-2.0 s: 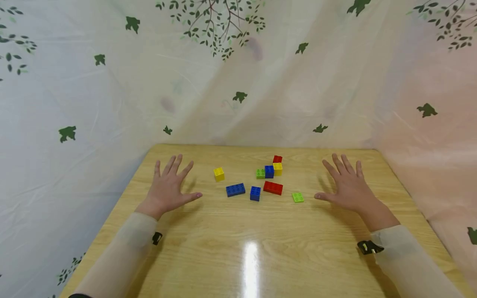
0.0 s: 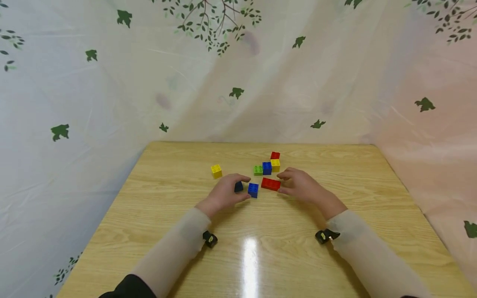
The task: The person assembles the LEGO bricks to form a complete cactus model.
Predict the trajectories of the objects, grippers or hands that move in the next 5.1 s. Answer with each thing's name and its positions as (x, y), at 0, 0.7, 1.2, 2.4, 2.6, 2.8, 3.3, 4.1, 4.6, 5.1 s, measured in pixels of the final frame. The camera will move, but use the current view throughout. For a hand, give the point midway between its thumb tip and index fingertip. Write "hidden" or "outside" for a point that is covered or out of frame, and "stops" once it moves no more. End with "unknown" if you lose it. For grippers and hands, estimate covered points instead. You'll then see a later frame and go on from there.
small blue square brick: (253, 190) (254, 191) (260, 198) (261, 203) (261, 203) (261, 203) (261, 204) stops
long red brick: (271, 185) (271, 184) (273, 183) (274, 188) (273, 190) (271, 192) (269, 194) (267, 198) stops
left hand: (251, 187) (259, 190) (264, 198) (264, 204) stops
right hand: (278, 184) (271, 184) (273, 185) (274, 188) (272, 190) (270, 192) (267, 195) (265, 199) stops

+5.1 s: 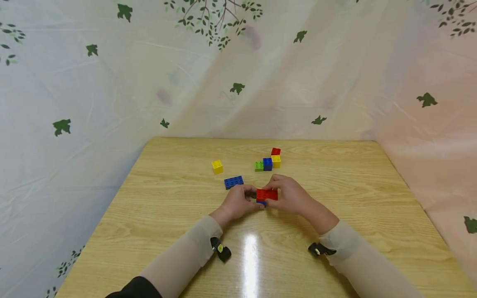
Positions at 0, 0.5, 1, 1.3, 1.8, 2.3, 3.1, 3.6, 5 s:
small blue square brick: (268, 164) (268, 164) (268, 164) (268, 164) (268, 164) (265, 159) (262, 153) stops
yellow square brick: (276, 161) (276, 161) (276, 161) (276, 161) (276, 161) (275, 156) stops
right hand: (265, 198) (265, 197) (264, 196) (265, 182) (267, 173) (265, 169) (260, 167) (260, 167) (263, 171)

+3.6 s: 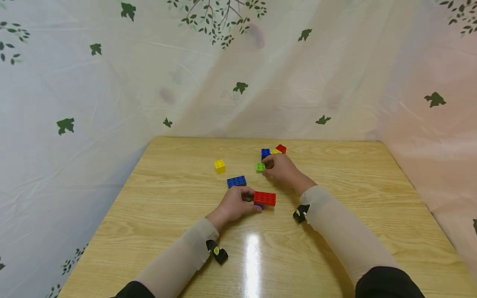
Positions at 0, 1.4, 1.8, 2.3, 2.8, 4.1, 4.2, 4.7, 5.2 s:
lime green square brick: (261, 167) (263, 171) (264, 173) (265, 175) (264, 177) (260, 191) stops
right hand: (263, 167) (266, 171) (268, 173) (268, 175) (266, 177) (263, 190) (263, 191) (262, 194) (261, 195)

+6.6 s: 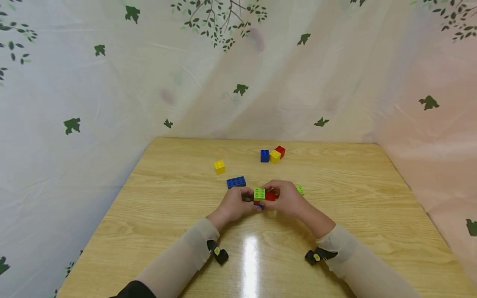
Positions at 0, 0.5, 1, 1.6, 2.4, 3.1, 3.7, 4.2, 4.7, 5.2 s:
left hand: (261, 203) (262, 203) (257, 200) (250, 193) (244, 177) (243, 179) (244, 180) (244, 178) (244, 177) (248, 181)

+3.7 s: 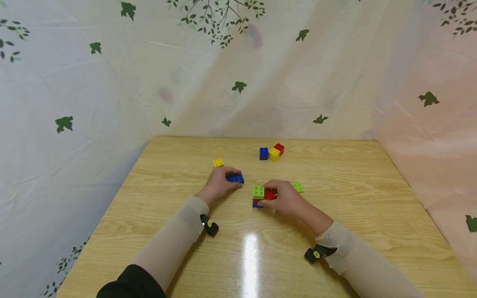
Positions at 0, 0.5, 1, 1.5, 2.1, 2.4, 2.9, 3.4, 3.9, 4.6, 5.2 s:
long blue brick: (235, 178) (235, 177) (236, 177) (239, 180) (244, 181) (244, 177) (252, 182) (254, 186) stops
left hand: (243, 178) (243, 177) (243, 175) (247, 179) (253, 180) (253, 177) (261, 182) (262, 186) stops

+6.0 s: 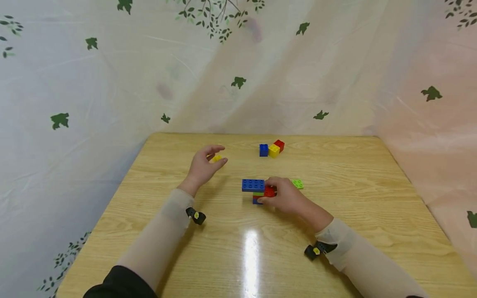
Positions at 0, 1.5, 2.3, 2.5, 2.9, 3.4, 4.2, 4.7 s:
yellow square brick: (217, 159) (219, 161) (226, 159) (227, 160) (232, 164) (237, 171) (242, 176) (241, 177)
left hand: (227, 154) (223, 161) (231, 159) (233, 161) (237, 166) (243, 174) (248, 179) (247, 180)

